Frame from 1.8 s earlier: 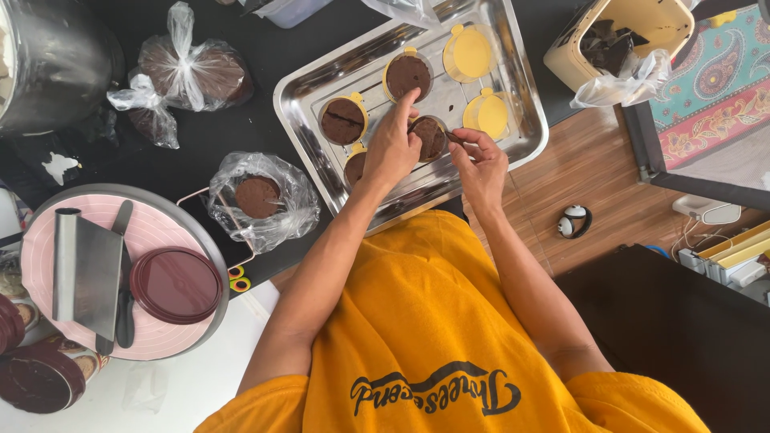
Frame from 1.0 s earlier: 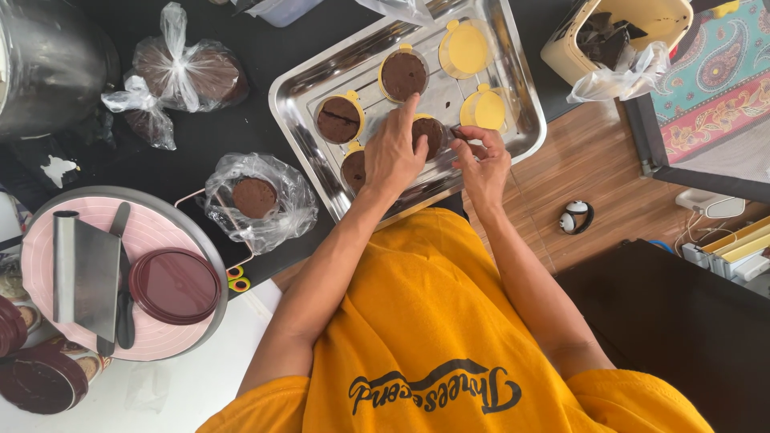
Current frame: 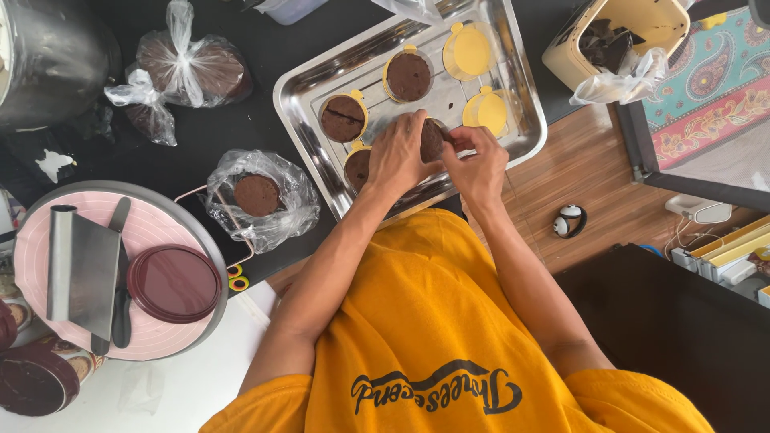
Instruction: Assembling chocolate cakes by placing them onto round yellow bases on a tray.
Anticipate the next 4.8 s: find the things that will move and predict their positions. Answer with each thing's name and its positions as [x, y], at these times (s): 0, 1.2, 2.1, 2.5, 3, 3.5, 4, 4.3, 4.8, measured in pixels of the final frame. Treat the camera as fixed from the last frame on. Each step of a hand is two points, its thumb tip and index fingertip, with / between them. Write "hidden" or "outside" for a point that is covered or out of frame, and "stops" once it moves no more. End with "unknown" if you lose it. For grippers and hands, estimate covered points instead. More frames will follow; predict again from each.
open clear plastic bag: [263, 202] [263, 202] [263, 202] [263, 202] [263, 202] [263, 202] [258, 180] [275, 193] [271, 203]
small chocolate cake piece: [446, 133] [444, 126] [443, 127] [443, 127] [440, 130] [428, 133] hidden hidden hidden
left hand: [443, 167]/[421, 111] [444, 162]/[420, 110] [436, 165]/[422, 111] [398, 157]/[415, 105] [395, 147]/[399, 99] [346, 182]/[354, 160] [284, 224]/[239, 219] [285, 222]/[235, 215] [282, 217]/[237, 209]
right hand: [447, 143]/[453, 132] [445, 130]/[458, 116] [446, 129]/[447, 126] [449, 129]/[448, 125] [446, 129]/[445, 126] [444, 134]/[444, 118] [260, 229]/[216, 213] [282, 207]/[236, 183] [281, 210]/[242, 177]

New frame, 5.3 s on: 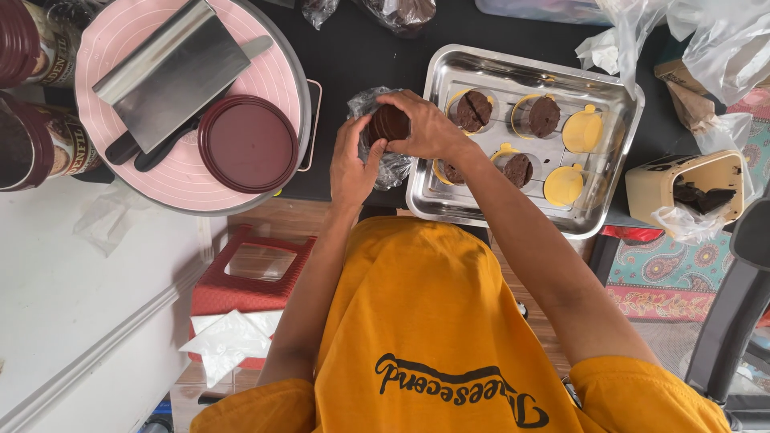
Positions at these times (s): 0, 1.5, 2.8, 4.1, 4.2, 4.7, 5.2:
round layered chocolate cake: [390, 123] [412, 137] [616, 139] [597, 132] [596, 132] [591, 136] [587, 137]
left hand: [384, 140]/[366, 115] [428, 168]/[414, 100] [437, 173]/[420, 104] [433, 174]/[418, 109] stops
right hand: [389, 149]/[377, 100] [420, 140]/[409, 111] [596, 148]/[641, 123] [578, 146]/[618, 115] [577, 144]/[618, 115] [572, 154]/[626, 118] [565, 160]/[602, 111]

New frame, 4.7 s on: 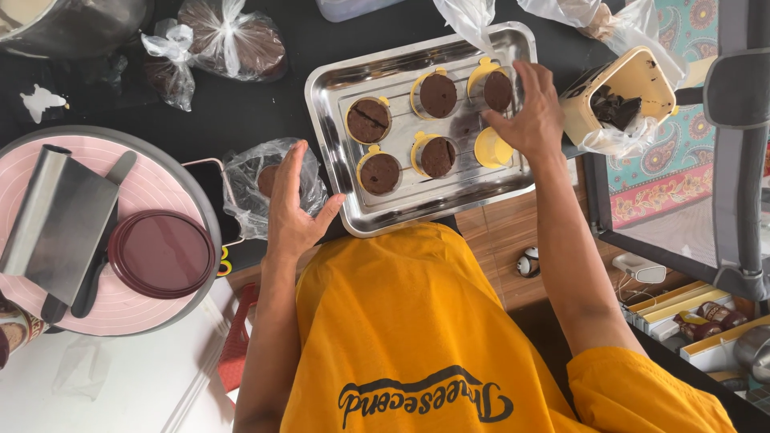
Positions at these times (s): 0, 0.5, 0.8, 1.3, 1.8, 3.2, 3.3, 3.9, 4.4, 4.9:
round layered chocolate cake: [272, 180] [272, 180] [272, 180] [272, 180] [272, 180] [286, 184] [288, 185] [283, 193] stops
open clear plastic bag: [271, 189] [271, 189] [271, 189] [271, 189] [273, 197] [284, 210] [283, 210] [267, 214] stops
left hand: [343, 198]/[298, 146] [344, 199]/[299, 147] [342, 199]/[297, 147] [338, 200]/[293, 149] [272, 211]/[243, 188] [260, 211]/[267, 212] [258, 212]/[265, 211] [269, 214]/[256, 207] [280, 214]/[261, 202] [290, 216]/[256, 194]
right hand: [487, 114]/[519, 61] [487, 120]/[500, 60] [487, 114]/[503, 62] [483, 112]/[501, 50] [368, 164]/[351, 136] [296, 211]/[271, 165] [296, 211]/[272, 165] [297, 216]/[274, 172] [298, 217]/[276, 177] [300, 212]/[267, 173]

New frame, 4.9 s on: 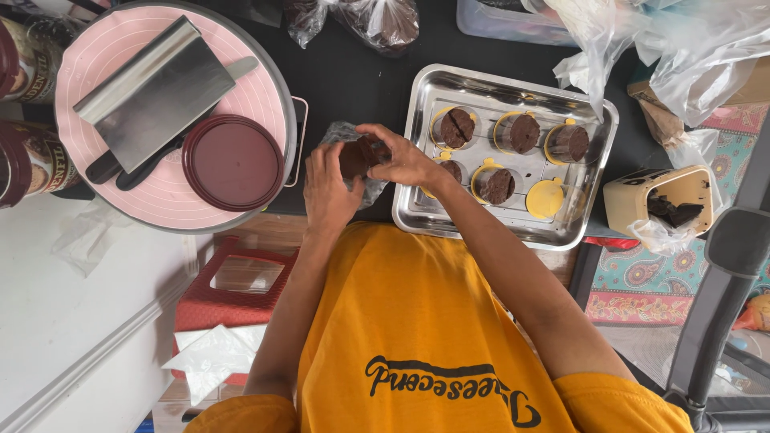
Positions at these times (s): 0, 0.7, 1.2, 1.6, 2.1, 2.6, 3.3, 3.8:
round layered chocolate cake: [359, 156] [348, 158] [341, 159] [348, 161] [360, 156] [368, 163] [571, 192] [579, 204]
left hand: [358, 176]/[341, 142] [355, 175]/[326, 133] [349, 172]/[317, 139] [371, 175]/[327, 134] [385, 178]/[330, 129] [375, 173]/[338, 130] [427, 205]/[411, 129] [445, 204]/[439, 131]
right hand: [371, 176]/[355, 129] [368, 179]/[354, 134] [357, 186]/[355, 136] [379, 168]/[365, 133] [375, 156]/[369, 130] [365, 193]/[364, 124] [549, 205]/[587, 171] [557, 210]/[600, 188]

